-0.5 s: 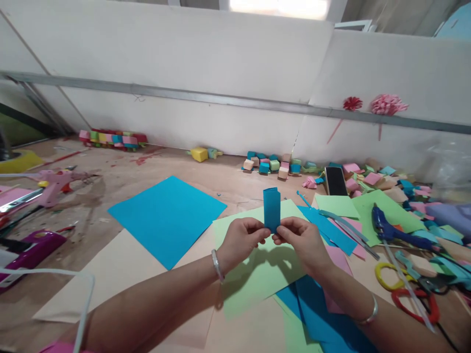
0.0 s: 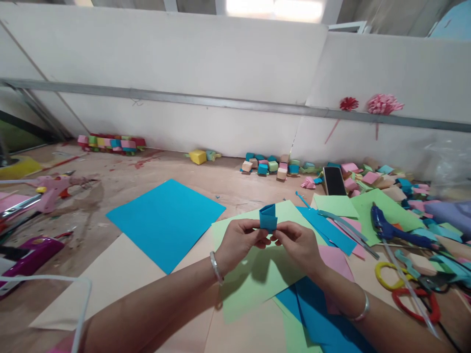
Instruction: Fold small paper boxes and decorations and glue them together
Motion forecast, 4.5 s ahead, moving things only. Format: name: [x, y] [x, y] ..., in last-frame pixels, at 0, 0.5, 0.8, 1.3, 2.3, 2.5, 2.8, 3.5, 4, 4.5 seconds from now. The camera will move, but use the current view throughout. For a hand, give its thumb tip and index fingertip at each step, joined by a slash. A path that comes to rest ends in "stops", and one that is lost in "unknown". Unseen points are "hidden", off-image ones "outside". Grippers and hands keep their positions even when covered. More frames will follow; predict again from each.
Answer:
small folded blue paper: [268, 218] [272, 225] [271, 228] [269, 230] [269, 228] [270, 229] [269, 229] [268, 234] [267, 231] [265, 228]
left hand: [270, 231]/[273, 230] [261, 232]/[268, 233] [258, 227]/[264, 229] [260, 234]/[264, 232] [261, 234]/[265, 233] [261, 236]/[267, 236] [259, 235]/[266, 234] [256, 235]/[266, 234] [254, 234]/[263, 233] [255, 230]/[258, 231]
right hand: [275, 232]/[272, 233] [284, 232]/[282, 223] [285, 230]/[283, 232] [280, 232]/[277, 239] [281, 232]/[281, 220] [283, 231]/[277, 227] [284, 230]/[276, 225] [287, 231]/[280, 233] [284, 232]/[282, 233] [280, 236]/[278, 231]

